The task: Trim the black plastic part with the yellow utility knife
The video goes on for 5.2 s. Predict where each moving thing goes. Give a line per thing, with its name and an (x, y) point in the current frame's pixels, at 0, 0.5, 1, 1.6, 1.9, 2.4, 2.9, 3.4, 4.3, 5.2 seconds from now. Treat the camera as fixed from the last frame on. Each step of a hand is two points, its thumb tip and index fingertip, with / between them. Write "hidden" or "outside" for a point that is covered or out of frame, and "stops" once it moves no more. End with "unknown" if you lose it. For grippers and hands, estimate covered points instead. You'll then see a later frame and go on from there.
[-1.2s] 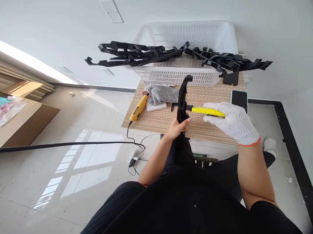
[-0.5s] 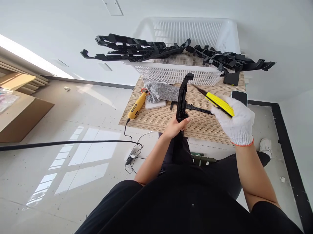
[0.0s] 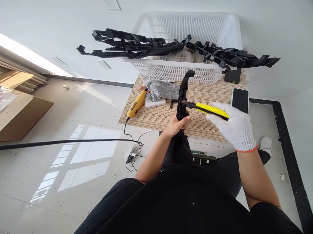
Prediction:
yellow utility knife: (208, 109) (210, 113) (207, 115) (196, 125) (198, 125) (203, 122) (205, 124) (227, 120) (213, 113) (210, 107)
left hand: (192, 116)/(188, 117) (194, 121)/(188, 116) (192, 119)/(186, 119) (190, 116)/(187, 115) (192, 117)/(188, 116) (192, 118)/(187, 116) (192, 119)/(188, 116) (190, 106)/(192, 102) (183, 106)/(187, 104) (190, 116)/(191, 107)
right hand: (207, 117)/(210, 105) (209, 119)/(210, 109) (207, 121)/(208, 109) (203, 131)/(198, 114) (198, 132)/(195, 116) (203, 127)/(200, 115) (205, 128)/(205, 115) (222, 123)/(227, 110) (212, 118)/(212, 104) (207, 112)/(207, 101)

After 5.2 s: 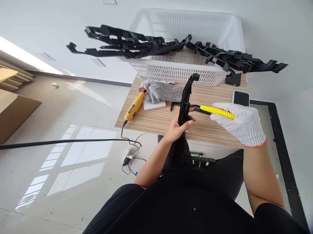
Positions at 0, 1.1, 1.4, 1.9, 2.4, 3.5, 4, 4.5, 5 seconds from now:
long black plastic part: (183, 120) (183, 120) (183, 120) (184, 120) (185, 119) (185, 120) (185, 120) (183, 123) (198, 125)
yellow utility knife: (214, 111) (214, 114) (207, 118) (208, 119) (213, 116) (214, 113) (215, 117) (222, 113) (213, 99)
left hand: (193, 121)/(193, 110) (194, 123)/(193, 113) (194, 123)/(192, 114) (195, 123)/(192, 114) (196, 124)/(193, 116) (196, 124)/(192, 116) (194, 101)/(194, 96) (186, 108)/(192, 104) (190, 145)/(189, 142)
right hand: (211, 117)/(211, 105) (213, 117)/(212, 108) (210, 116)/(208, 110) (209, 118)/(207, 111) (212, 118)/(211, 111) (211, 117)/(209, 110) (215, 120)/(215, 115) (219, 116)/(223, 108) (212, 107)/(209, 99)

